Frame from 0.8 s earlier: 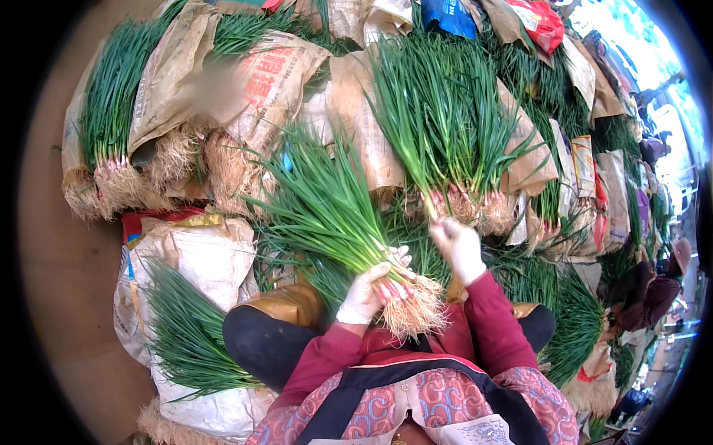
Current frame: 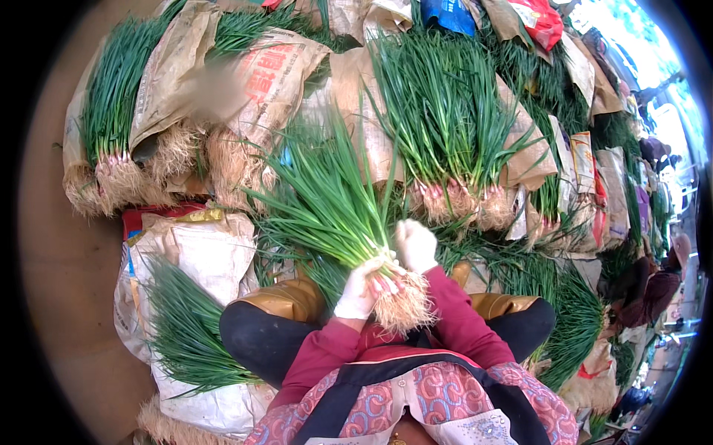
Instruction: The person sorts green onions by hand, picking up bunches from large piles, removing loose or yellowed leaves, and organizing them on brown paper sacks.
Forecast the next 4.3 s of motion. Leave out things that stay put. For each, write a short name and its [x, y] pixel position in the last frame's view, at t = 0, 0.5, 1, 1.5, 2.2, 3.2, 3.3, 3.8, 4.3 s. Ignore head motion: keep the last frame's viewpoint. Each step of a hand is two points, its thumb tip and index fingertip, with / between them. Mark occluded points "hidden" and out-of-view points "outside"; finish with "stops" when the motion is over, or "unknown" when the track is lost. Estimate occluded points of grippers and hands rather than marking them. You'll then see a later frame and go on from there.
left hand: [378, 261]/[392, 255] [371, 257]/[386, 236] [379, 255]/[392, 239] [373, 258]/[385, 241] [374, 259]/[389, 248] [373, 254]/[388, 245] [370, 254]/[385, 243] [384, 256]/[400, 242] [384, 254]/[402, 245]
right hand: [401, 223]/[405, 233] [419, 184]/[426, 182] [409, 291]/[407, 290] [425, 194]/[434, 197] [393, 230]/[391, 239] [426, 229]/[418, 230] [433, 226]/[429, 229] [438, 191]/[444, 188] [415, 238]/[416, 238]

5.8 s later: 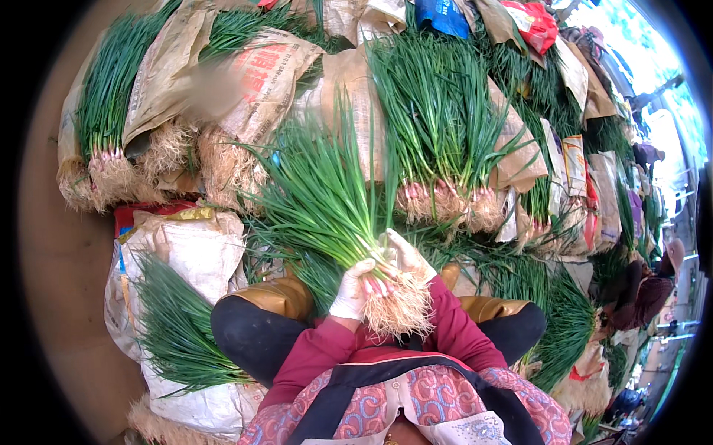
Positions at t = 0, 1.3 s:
right hand: [389, 231]/[372, 241] [397, 237]/[392, 245]

